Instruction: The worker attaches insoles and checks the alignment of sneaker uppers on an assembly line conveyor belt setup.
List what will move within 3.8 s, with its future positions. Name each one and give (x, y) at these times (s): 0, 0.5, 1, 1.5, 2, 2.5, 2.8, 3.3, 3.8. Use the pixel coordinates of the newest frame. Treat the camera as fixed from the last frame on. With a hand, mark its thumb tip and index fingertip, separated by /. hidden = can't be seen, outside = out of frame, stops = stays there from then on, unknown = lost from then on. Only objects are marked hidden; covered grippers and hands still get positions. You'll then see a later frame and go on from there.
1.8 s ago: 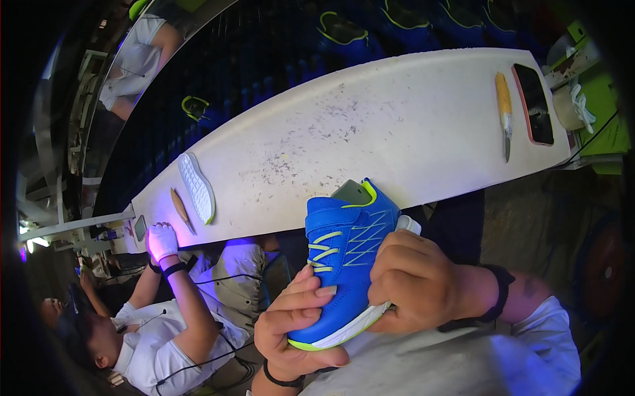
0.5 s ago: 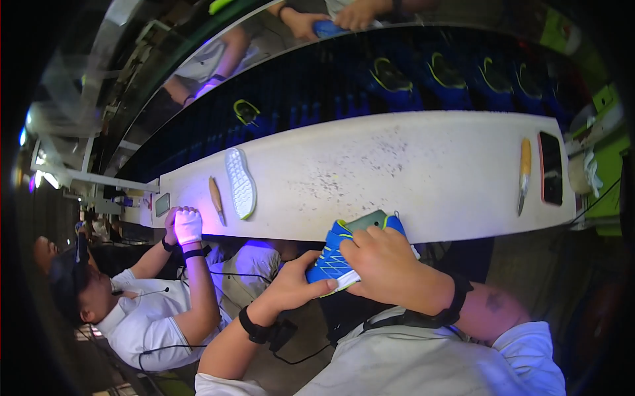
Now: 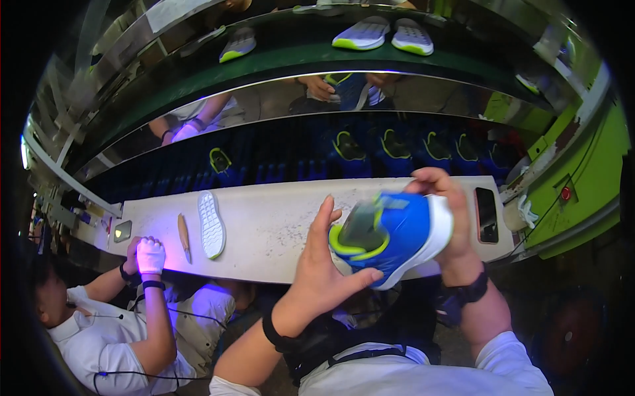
blue sneaker with white sole: (395, 236) (334, 252) (329, 272) (404, 239) (373, 208) (353, 217) (390, 223) (410, 278) (337, 287)
left hand: (377, 282)/(333, 210) (342, 289)/(321, 246) (334, 309)/(309, 270) (396, 275)/(368, 240) (373, 235)/(349, 207) (347, 240)/(327, 219) (387, 256)/(358, 222) (417, 323)/(387, 273) (342, 342)/(302, 266)
right hand: (454, 188)/(412, 181) (349, 269)/(334, 212) (380, 257)/(347, 223) (454, 215)/(385, 191) (393, 188)/(364, 164) (393, 190)/(373, 164) (425, 195)/(380, 164) (439, 309)/(408, 255) (363, 303)/(360, 255)

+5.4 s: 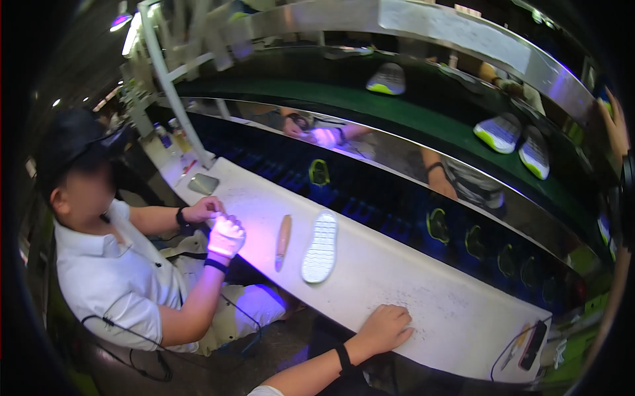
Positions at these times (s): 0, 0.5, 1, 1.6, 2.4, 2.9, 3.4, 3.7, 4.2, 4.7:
blue sneaker upper: (476, 246) (462, 244) (428, 292) (391, 331) (454, 344) (466, 361) (455, 377) (453, 379) (457, 379) (466, 372)
white and lime sole: (534, 151) (534, 151) (534, 151) (550, 171) (471, 382) (463, 392) outside outside outside outside
left hand: (415, 330)/(413, 321) (393, 326)/(392, 321) (393, 332)/(389, 291) (382, 371)/(384, 341) (469, 363)/(456, 325) outside/(448, 388) outside outside outside outside

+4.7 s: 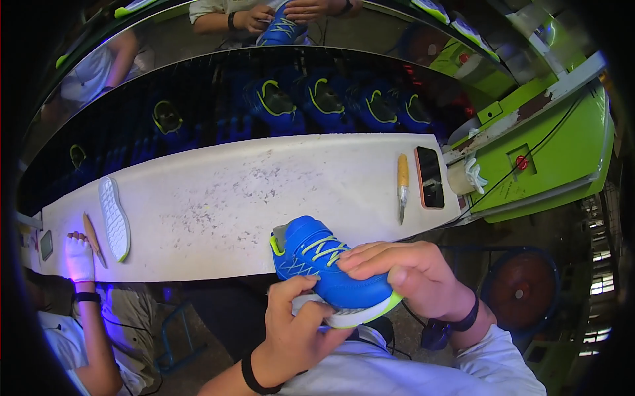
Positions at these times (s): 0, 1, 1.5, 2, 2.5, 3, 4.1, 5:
blue sneaker upper: (332, 265) (355, 247) (363, 243) (346, 245) (267, 304) (280, 299) (247, 280) (299, 208)
white and lime sole: (362, 314) (377, 277) (383, 270) (372, 274) (295, 343) (314, 353) (268, 319) (352, 213)
left hand: (352, 320)/(329, 314) (361, 283)/(332, 273) (375, 272)/(351, 263) (352, 283)/(324, 269) (295, 382)/(237, 340) (321, 387)/(265, 354) (244, 337)/(229, 310) (303, 253)/(257, 159)
right hand: (388, 278)/(352, 277) (412, 264)/(394, 238) (400, 263)/(400, 228) (392, 274)/(379, 226) (301, 322)/(305, 290) (315, 351)/(326, 331) (269, 326)/(272, 300) (393, 148)/(331, 135)

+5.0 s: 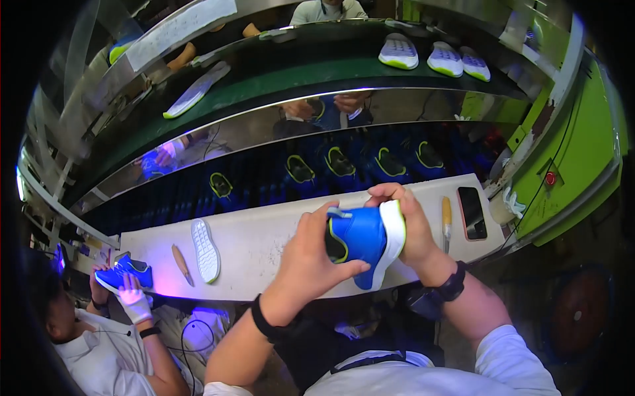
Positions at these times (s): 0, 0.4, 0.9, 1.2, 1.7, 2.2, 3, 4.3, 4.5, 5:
blue sneaker upper: (357, 238) (312, 260) (299, 265) (305, 264) (343, 236) (325, 242) (376, 286) outside outside outside
white and lime sole: (391, 238) (342, 252) (344, 241) (327, 236) (370, 227) (361, 227) (405, 291) outside outside outside
blue sneaker upper: (341, 167) (341, 167) (341, 167) (341, 167) (341, 167) (341, 167) (341, 167) (341, 167) (341, 167) (304, 176)
left hand: (362, 270)/(329, 207) (332, 292)/(313, 245) (300, 287)/(282, 253) (325, 284)/(300, 253) (355, 253)/(332, 225) (335, 256)/(315, 230) (390, 314)/(364, 265) (312, 273)/(304, 265) (314, 276)/(307, 268) (312, 283)/(305, 278)
right hand: (412, 191)/(375, 189) (345, 269)/(320, 222) (365, 222)/(345, 202) (330, 245)/(310, 218) (382, 199)/(335, 174) (373, 205)/(359, 188) (419, 317)/(381, 261) outside outside (309, 191)/(313, 168)

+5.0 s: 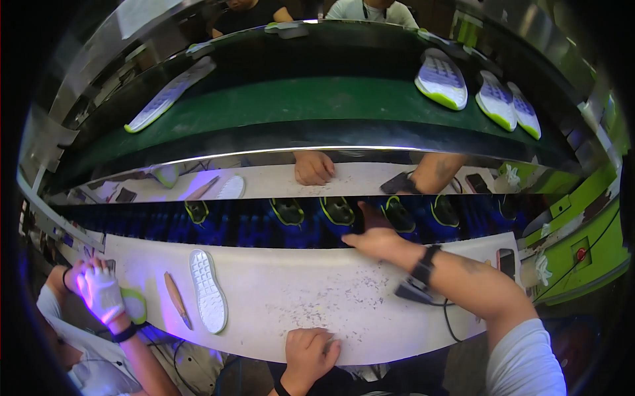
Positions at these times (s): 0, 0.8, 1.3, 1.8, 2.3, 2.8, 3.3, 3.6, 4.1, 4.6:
blue sneaker upper: (339, 218) (365, 324) (339, 326) (344, 325) (378, 345) (399, 352) (402, 374) (403, 375) (416, 360) (436, 345)
white and lime sole: (496, 101) (496, 101) (459, 99) (515, 342) (438, 362) (416, 386) outside outside outside (450, 368)
left hand: (336, 343)/(329, 338) (360, 361)/(345, 319) (359, 372)/(332, 349) (375, 377)/(377, 361) (423, 382)/(407, 351) outside outside outside outside (436, 370)/(418, 368)
right hand: (342, 238)/(350, 209) (432, 242)/(422, 201) (532, 141)/(527, 131) (566, 326)/(563, 316) (465, 384)/(467, 364) outside/(443, 387) outside outside (461, 391)/(440, 377) (494, 353)/(472, 348)

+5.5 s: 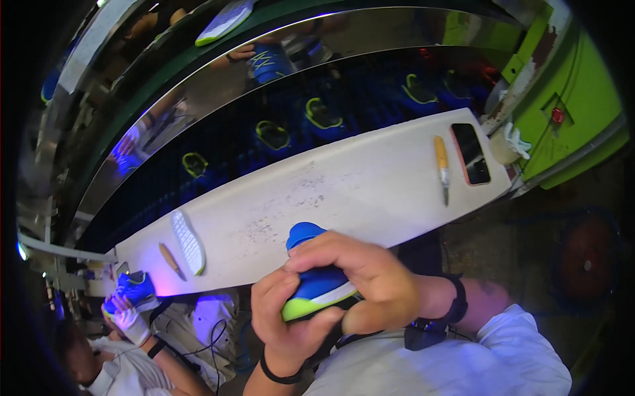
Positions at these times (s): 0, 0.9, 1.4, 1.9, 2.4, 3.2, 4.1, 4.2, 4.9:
blue sneaker upper: (316, 267) (302, 295) (300, 282) (289, 289) (279, 283) (291, 215) (250, 249) (247, 255) (301, 214)
white and lime sole: (319, 301) (315, 332) (307, 318) (300, 315) (303, 297) (340, 194) (289, 212) (270, 222) (322, 198)
left hand: (344, 312)/(283, 281) (314, 347)/(279, 329) (315, 334)/(281, 310) (301, 325)/(277, 307) (290, 310)/(258, 277) (311, 253)/(235, 197) (268, 274)/(237, 232) (278, 276)/(244, 233) (321, 239)/(278, 197)
right hand: (347, 347)/(295, 266) (326, 325)/(335, 295) (327, 307)/(326, 291) (313, 307)/(269, 270) (297, 304)/(269, 273) (329, 223)/(310, 148) (295, 194)/(263, 175) (268, 225)/(242, 194) (296, 201)/(270, 163)

